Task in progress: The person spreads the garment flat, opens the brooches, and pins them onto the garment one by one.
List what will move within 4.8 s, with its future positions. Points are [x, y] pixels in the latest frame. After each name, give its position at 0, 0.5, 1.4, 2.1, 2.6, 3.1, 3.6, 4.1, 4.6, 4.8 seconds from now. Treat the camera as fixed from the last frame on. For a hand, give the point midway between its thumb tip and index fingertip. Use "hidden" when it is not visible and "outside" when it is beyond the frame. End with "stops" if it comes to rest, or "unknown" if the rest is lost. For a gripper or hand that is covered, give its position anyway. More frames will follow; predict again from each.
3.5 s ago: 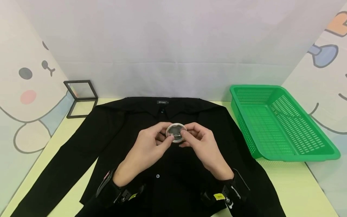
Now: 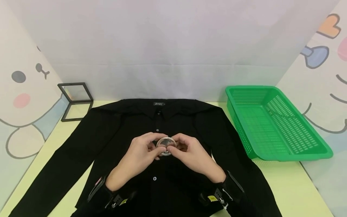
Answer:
round silver-backed pin badge: [166, 146] [142, 140] [122, 128] [129, 126] [127, 124] [129, 124] [131, 126] [136, 126] stops
left hand: [169, 144] [147, 139] [127, 127] [132, 124] [131, 124] [134, 127] [136, 126] [140, 127] stops
right hand: [170, 146] [165, 135] [143, 126] [141, 130] [141, 132] [142, 131] stops

